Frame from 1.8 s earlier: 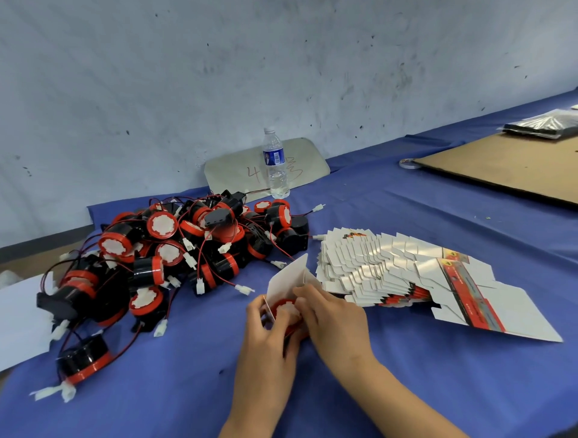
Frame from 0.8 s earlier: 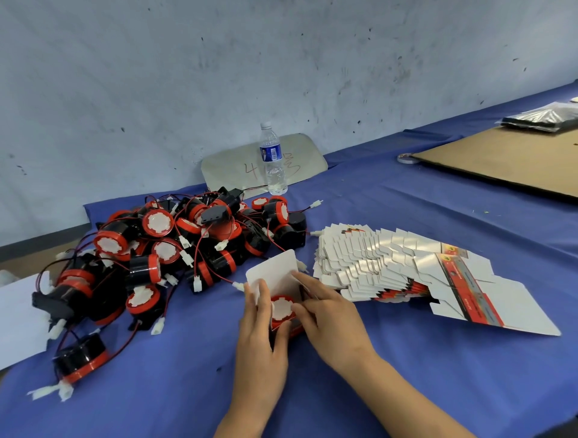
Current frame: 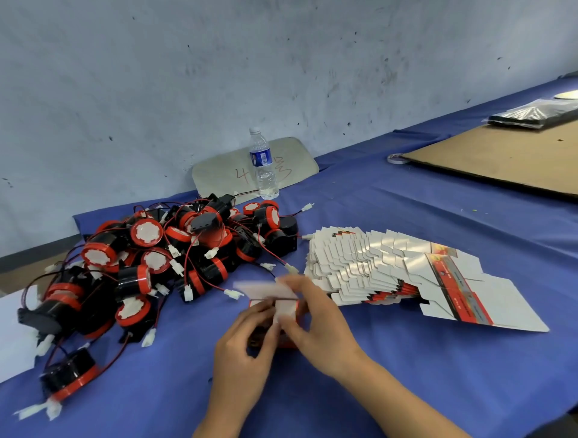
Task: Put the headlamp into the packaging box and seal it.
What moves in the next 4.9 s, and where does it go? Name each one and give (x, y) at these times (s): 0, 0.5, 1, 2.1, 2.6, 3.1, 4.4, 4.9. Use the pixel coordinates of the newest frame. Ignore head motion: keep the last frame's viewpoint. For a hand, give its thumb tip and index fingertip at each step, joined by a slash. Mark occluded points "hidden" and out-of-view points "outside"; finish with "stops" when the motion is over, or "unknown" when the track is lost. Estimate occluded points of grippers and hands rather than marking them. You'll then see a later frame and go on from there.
red and white packaging box: (275, 316) (275, 327) (268, 329) (272, 323) (274, 325) (279, 327) (274, 342) (284, 318)
left hand: (277, 325)/(284, 308) (263, 326)/(262, 306) (242, 329)/(260, 316) (260, 326)/(262, 305) (256, 331)/(263, 327) (261, 334)/(260, 330) (310, 342)/(249, 290) (292, 336)/(264, 294)
right hand: (278, 315)/(270, 281) (272, 314)/(261, 296) (262, 331)/(258, 320) (272, 331)/(275, 324) (275, 329)/(270, 327) (296, 334)/(274, 312) (271, 309)/(269, 308) (267, 326)/(253, 288)

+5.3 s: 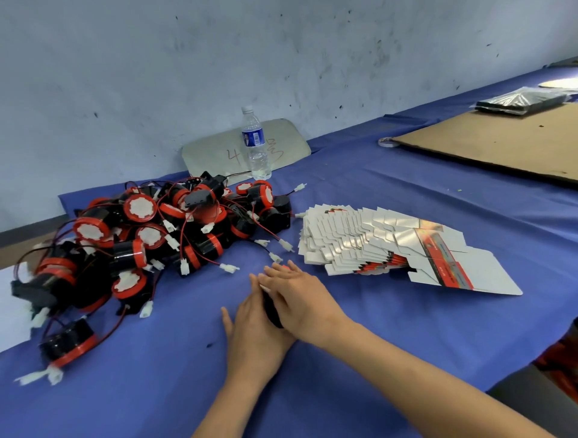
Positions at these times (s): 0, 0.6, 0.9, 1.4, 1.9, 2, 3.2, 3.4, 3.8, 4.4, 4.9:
red and white packaging box: (272, 312) (271, 305) (271, 306) (271, 305) (272, 303) (276, 300) (290, 294) (292, 294) (292, 292) (288, 294) (293, 304)
left hand: (295, 307)/(251, 264) (299, 307)/(251, 268) (301, 309)/(261, 282) (302, 311)/(263, 290) (295, 310)/(264, 262) (276, 298)/(263, 263) (267, 296)/(272, 298) (267, 296)/(272, 295) (271, 299)/(275, 290) (271, 304)/(278, 300) (301, 328)/(286, 287)
right hand: (270, 284)/(254, 265) (274, 286)/(266, 290) (274, 285)/(263, 287) (278, 289)/(265, 289) (281, 293)/(257, 273) (285, 291)/(261, 280) (314, 291)/(311, 291) (314, 292)/(311, 291) (316, 299)/(304, 287) (307, 300)/(297, 292) (310, 290)/(309, 286)

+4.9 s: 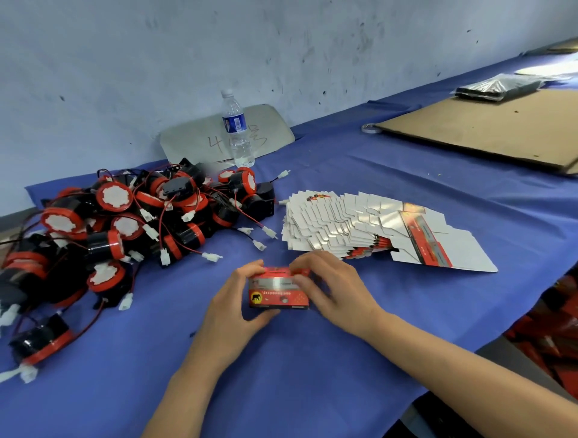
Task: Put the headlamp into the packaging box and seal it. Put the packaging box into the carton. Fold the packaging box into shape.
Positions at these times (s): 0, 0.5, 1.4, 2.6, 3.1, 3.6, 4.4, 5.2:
red and white packaging box: (277, 289) (304, 296) (554, 247) hidden hidden hidden hidden hidden
red and white packaging box: (427, 240) (427, 240) (427, 240) (260, 265) (288, 276) (263, 265) (257, 282) (254, 293)
left hand: (285, 312)/(270, 272) (319, 318)/(302, 286) (277, 295)/(293, 281) (260, 275)/(217, 240) (321, 311)/(281, 243) (265, 282)/(222, 238) (243, 270)/(247, 264) (217, 267)/(229, 270)
right hand: (293, 274)/(292, 270) (306, 265)/(313, 268) (538, 242)/outside (283, 229)/(284, 210) (276, 241)/(270, 213) (287, 223)/(271, 215) (265, 252)/(267, 252) (261, 253)/(239, 252)

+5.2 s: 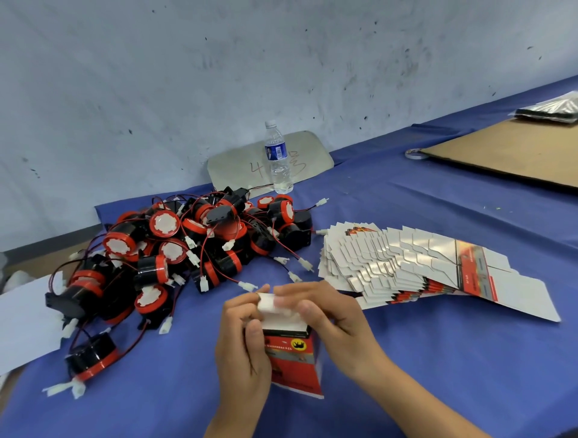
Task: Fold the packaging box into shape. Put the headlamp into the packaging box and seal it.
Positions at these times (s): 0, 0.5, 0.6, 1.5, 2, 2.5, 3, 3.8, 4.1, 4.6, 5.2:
red and white packaging box: (287, 339) (294, 355) (293, 346) (290, 315) (283, 319) (274, 310) (295, 342) (295, 342) (295, 342) (281, 315) (300, 328)
red and black headlamp: (93, 357) (93, 357) (93, 357) (93, 357) (93, 357) (113, 343) (258, 302) (284, 323) (268, 314) (304, 285) (309, 290)
left hand: (251, 312)/(263, 312) (292, 339)/(261, 280) (304, 341)/(262, 275) (319, 353)/(263, 277) (315, 349)/(271, 271) (134, 346)/(121, 320) (257, 316)/(224, 276) (315, 332)/(278, 279) (302, 318)/(250, 260) (304, 338)/(243, 262) (314, 344)/(290, 304)
right hand: (296, 297)/(274, 294) (287, 330)/(273, 309) (288, 323)/(282, 288) (298, 304)/(292, 267) (286, 333)/(286, 257) (266, 356)/(247, 324) (287, 315)/(317, 253) (318, 280)/(343, 238) (295, 308)/(311, 260) (301, 303)/(321, 264) (320, 306)/(321, 259)

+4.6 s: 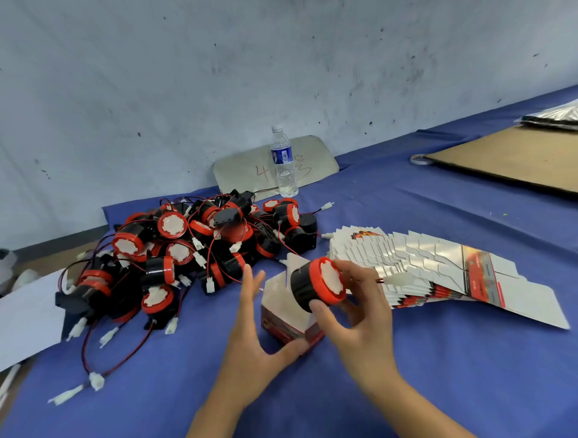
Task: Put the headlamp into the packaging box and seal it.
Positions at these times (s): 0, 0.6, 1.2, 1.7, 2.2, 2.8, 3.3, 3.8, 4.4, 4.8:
red and white packaging box: (289, 316) (308, 330) (290, 317) (292, 311) (289, 309) (294, 311) (297, 311) (299, 313) (294, 308) (292, 309)
red and black headlamp: (318, 284) (323, 289) (301, 309) (292, 321) (291, 316) (294, 319) (297, 320) (299, 325) (287, 318) hidden
left hand: (311, 340)/(251, 263) (321, 347)/(297, 306) (315, 349)/(296, 304) (308, 336)/(272, 276) (309, 328)/(295, 321) (313, 334)/(304, 314) (318, 331)/(309, 300) (313, 333)/(306, 298) (295, 318)/(277, 276) (300, 323)/(301, 291)
right hand: (309, 304)/(329, 266) (328, 308)/(329, 261) (296, 322)/(304, 291) (294, 315)/(290, 316) (316, 298)/(303, 276) (309, 296)/(310, 288) (308, 302)/(314, 302) (311, 296)/(311, 304) (320, 295)/(311, 272) (311, 305)/(298, 288)

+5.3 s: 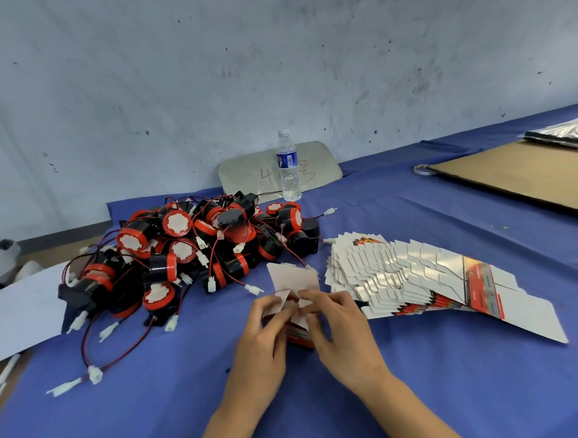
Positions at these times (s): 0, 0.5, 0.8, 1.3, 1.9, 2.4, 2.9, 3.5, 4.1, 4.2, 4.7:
red and white packaging box: (294, 310) (311, 338) (307, 325) (299, 318) (296, 323) (286, 320) (294, 316) (293, 318) (298, 324) (298, 331) (316, 339)
left hand: (282, 326)/(297, 300) (336, 356)/(332, 324) (330, 352)/(328, 317) (316, 337)/(296, 324) (313, 344)/(289, 292) (304, 341)/(278, 286) (280, 314)/(277, 307) (278, 320)/(284, 320) (309, 351)/(287, 307) (316, 364)/(292, 312) (335, 361)/(313, 335)
right hand: (307, 315)/(292, 290) (316, 305)/(299, 290) (301, 310)/(292, 287) (295, 315)/(284, 301) (291, 326)/(280, 301) (289, 321)/(280, 303) (293, 317)/(288, 304) (295, 326)/(283, 307) (306, 338)/(299, 291) (307, 334)/(304, 291) (312, 327)/(323, 319)

